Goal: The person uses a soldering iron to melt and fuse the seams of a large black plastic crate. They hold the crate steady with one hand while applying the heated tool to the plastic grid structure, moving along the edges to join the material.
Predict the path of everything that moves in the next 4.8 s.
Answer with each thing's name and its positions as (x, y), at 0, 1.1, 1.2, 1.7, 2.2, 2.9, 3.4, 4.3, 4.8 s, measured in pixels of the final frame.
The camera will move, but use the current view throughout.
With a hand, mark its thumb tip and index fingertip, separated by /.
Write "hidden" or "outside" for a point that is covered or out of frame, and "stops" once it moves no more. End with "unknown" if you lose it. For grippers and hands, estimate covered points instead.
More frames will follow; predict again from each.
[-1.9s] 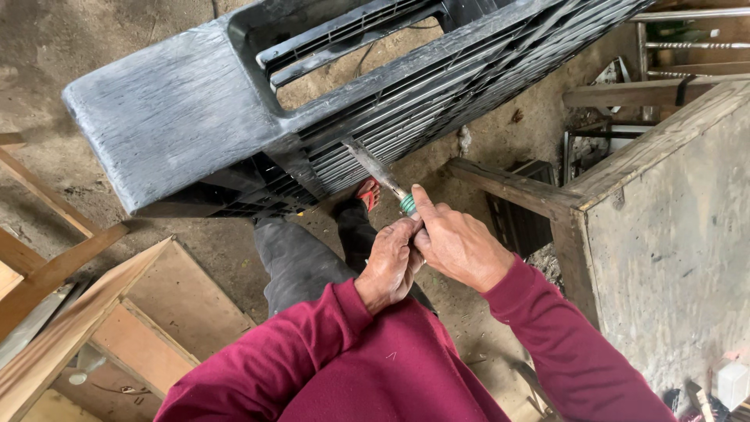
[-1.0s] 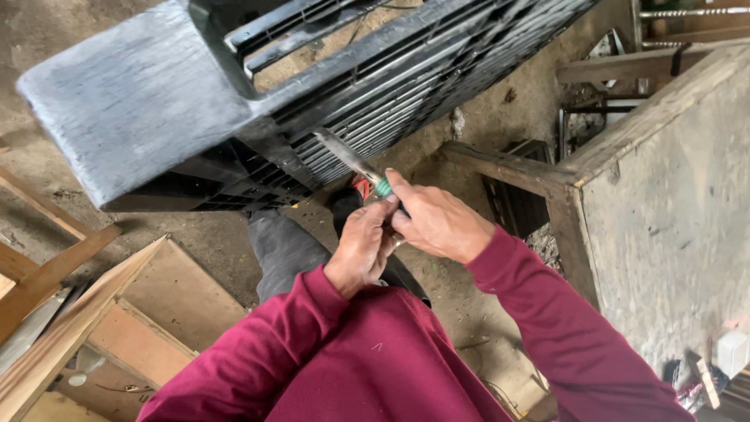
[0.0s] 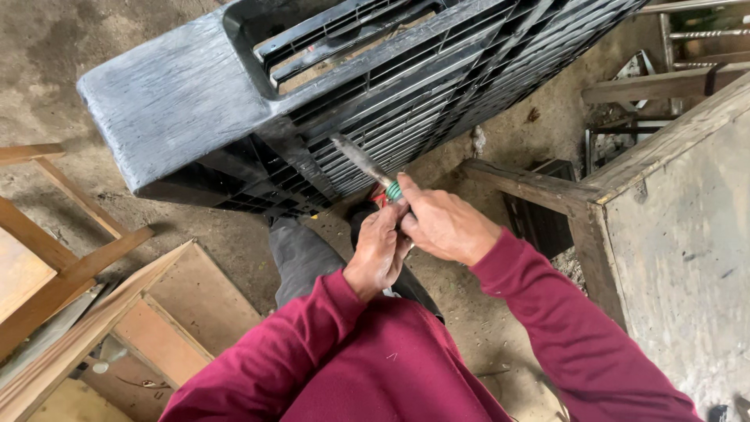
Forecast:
soldering iron with green handle: (380, 177) (440, 210) (449, 207) (438, 185) (459, 194) (453, 184) (439, 193) (426, 193) (423, 198)
left hand: (400, 201)/(409, 210) (439, 243)/(436, 261) (448, 241)/(444, 257) (423, 186)/(416, 172) (426, 116)/(418, 86) (421, 128)/(400, 116) (432, 133)/(403, 97) (435, 137)/(424, 90) (429, 141)/(420, 91)
right hand: (410, 218)/(406, 175) (444, 254)/(451, 226) (445, 248)/(456, 221) (436, 224)/(445, 193) (440, 222)/(453, 201) (450, 216)/(464, 190) (448, 220)/(451, 199) (428, 222)/(438, 204) (426, 227)/(428, 207)

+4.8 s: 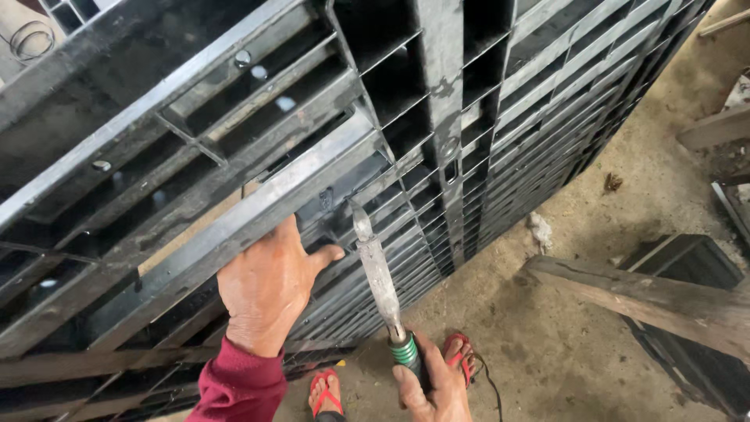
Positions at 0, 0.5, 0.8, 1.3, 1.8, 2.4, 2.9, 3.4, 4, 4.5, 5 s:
soldering iron with green handle: (391, 316) (365, 314) (344, 312) (335, 324) (324, 325) (320, 318) (321, 317) (326, 328) (326, 324) (320, 323) (315, 315)
left hand: (338, 251)/(277, 188) (328, 251)/(271, 176) (317, 256)/(283, 178) (312, 254)/(280, 188) (308, 261)/(278, 207) (306, 262)/(278, 194) (307, 264)/(282, 196) (298, 246)/(283, 184) stops
right hand: (400, 371)/(406, 329) (368, 369)/(380, 334) (335, 359)/(349, 330) (327, 376)/(338, 348) (316, 373)/(329, 347) (309, 365)/(326, 344) (308, 359)/(324, 343) (319, 369)/(320, 352) (316, 362)/(317, 354) (304, 363)/(316, 362) (296, 352)/(317, 347)

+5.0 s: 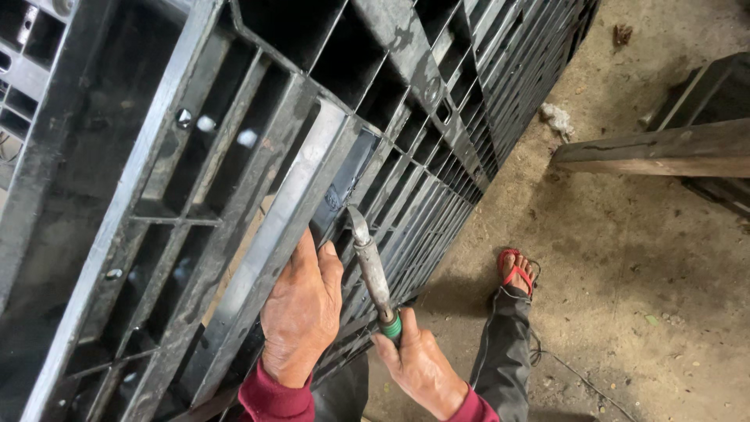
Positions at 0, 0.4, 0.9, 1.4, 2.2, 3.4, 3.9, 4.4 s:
soldering iron with green handle: (381, 299) (399, 310) (392, 305) (384, 297) (401, 301) (395, 280) (395, 287) (412, 290)
left hand: (334, 247)/(295, 203) (332, 243)/(291, 201) (334, 246)/(293, 204) (333, 246)/(288, 206) (336, 242)/(288, 198) (336, 246)/(288, 203) (338, 244)/(290, 201) (347, 237)/(291, 196)
right hand: (378, 338)/(396, 327) (398, 348)/(403, 345) (392, 341)/(396, 333) (382, 333)/(397, 321) (399, 331)/(404, 328) (398, 311)/(413, 299) (399, 317)/(412, 308) (420, 325)/(420, 336)

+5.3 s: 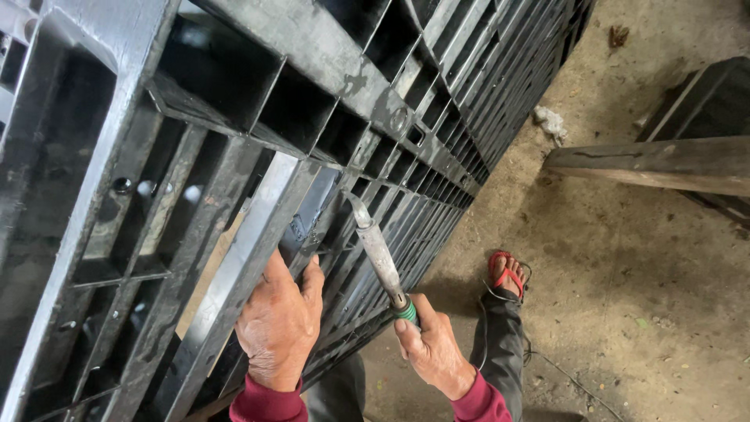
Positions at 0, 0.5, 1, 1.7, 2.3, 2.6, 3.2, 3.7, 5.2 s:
soldering iron with green handle: (393, 287) (404, 263) (403, 267) (402, 280) (391, 279) (388, 276) (387, 270) (396, 282) (375, 309)
left hand: (316, 261)/(261, 230) (312, 259)/(259, 231) (309, 258)/(266, 240) (305, 251)/(262, 237) (309, 257)/(259, 239) (315, 256)/(265, 238) (327, 268)/(265, 235) (329, 268)/(261, 233) (368, 351)/(382, 328)
right hand: (398, 318)/(396, 309) (409, 295)/(428, 272) (407, 298)/(427, 285) (403, 311)/(413, 303) (388, 313)/(405, 308) (386, 308)/(400, 300) (384, 304)/(398, 295) (393, 313)/(398, 316) (384, 353)/(374, 334)

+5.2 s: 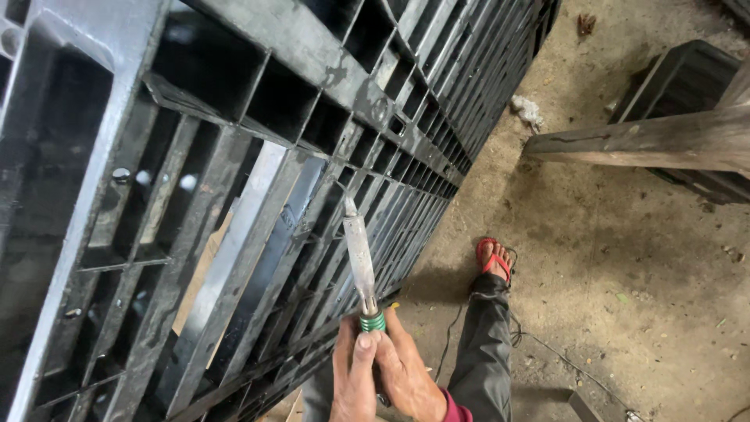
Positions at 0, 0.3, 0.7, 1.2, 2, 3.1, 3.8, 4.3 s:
left hand: (362, 334)/(375, 312) (350, 333)/(377, 317) (346, 330)/(372, 315) (343, 332)/(335, 309) (315, 243)/(261, 206) (317, 245)/(271, 197) (323, 250)/(283, 202) (318, 244)/(278, 200)
right hand: (378, 335)/(367, 319) (373, 345)/(368, 318) (367, 341)/(354, 328) (362, 340)/(350, 327) (376, 334)/(372, 339) (367, 332)/(362, 336) (361, 335)/(358, 332) (371, 340)/(371, 349)

